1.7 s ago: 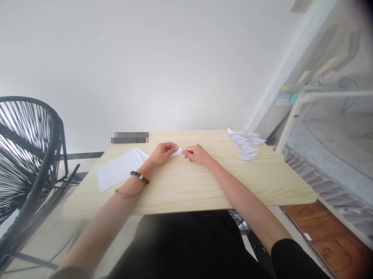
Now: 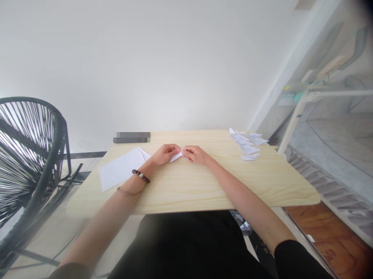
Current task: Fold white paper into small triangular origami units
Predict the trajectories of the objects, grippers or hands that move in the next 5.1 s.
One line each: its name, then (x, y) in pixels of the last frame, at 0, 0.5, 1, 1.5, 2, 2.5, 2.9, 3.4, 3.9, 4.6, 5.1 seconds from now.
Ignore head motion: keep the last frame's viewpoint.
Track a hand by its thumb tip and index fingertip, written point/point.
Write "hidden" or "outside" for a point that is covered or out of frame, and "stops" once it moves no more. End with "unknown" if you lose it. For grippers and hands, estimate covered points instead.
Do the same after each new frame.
small folded white paper: (177, 156) (181, 148) (182, 147) (184, 147) (182, 148) (181, 148) (182, 152) (182, 149) stops
right hand: (184, 152)/(185, 158) (187, 148)/(188, 153) (188, 145)/(190, 151) (187, 147)/(188, 152) (187, 145)/(189, 155) (187, 146)/(189, 155) (186, 149)/(190, 155) (186, 152)/(186, 154) (183, 149)/(187, 153) (186, 149)/(187, 151) (185, 149)/(183, 150)

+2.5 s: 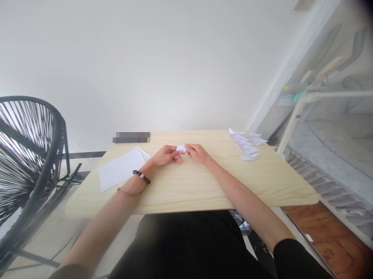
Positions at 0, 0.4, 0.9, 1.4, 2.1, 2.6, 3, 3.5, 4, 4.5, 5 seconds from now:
left hand: (183, 152)/(184, 156) (181, 150)/(181, 149) (179, 150)/(179, 148) (180, 144)/(183, 150) (181, 147)/(183, 149) (182, 151)/(183, 148) (180, 149)/(182, 147) (180, 148)/(182, 147) (183, 155)/(183, 153) (183, 153)/(182, 152) (181, 152)/(181, 148)
right hand: (186, 146)/(189, 155) (186, 149)/(190, 155) (186, 152)/(186, 154) (183, 149)/(186, 153) (186, 149)/(187, 151) (185, 149)/(183, 150) (184, 148)/(183, 149) (185, 147)/(184, 149) (184, 148)/(183, 151) (184, 149)/(184, 151) (184, 149)/(188, 154)

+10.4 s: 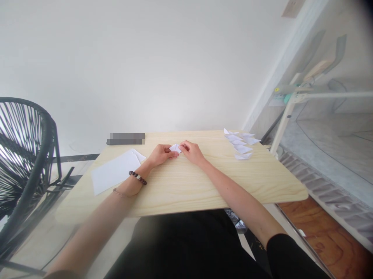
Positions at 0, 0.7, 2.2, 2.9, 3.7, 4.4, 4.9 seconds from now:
left hand: (178, 154)/(178, 153) (176, 149)/(177, 150) (176, 147)/(177, 147) (168, 141)/(172, 142) (173, 154)/(178, 148) (175, 151)/(175, 150) (175, 151)/(175, 146)

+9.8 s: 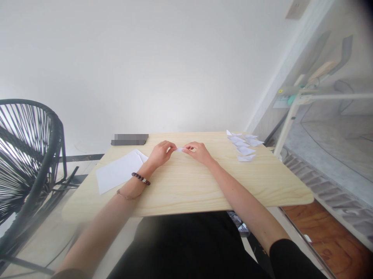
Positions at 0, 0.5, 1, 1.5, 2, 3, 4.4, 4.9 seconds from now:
left hand: (176, 149)/(176, 150) (178, 152)/(178, 149) (179, 152)/(179, 151) (178, 150)/(180, 152) (180, 155)/(182, 150) (178, 151)/(179, 151) (178, 156)/(181, 154) (177, 156)/(186, 153)

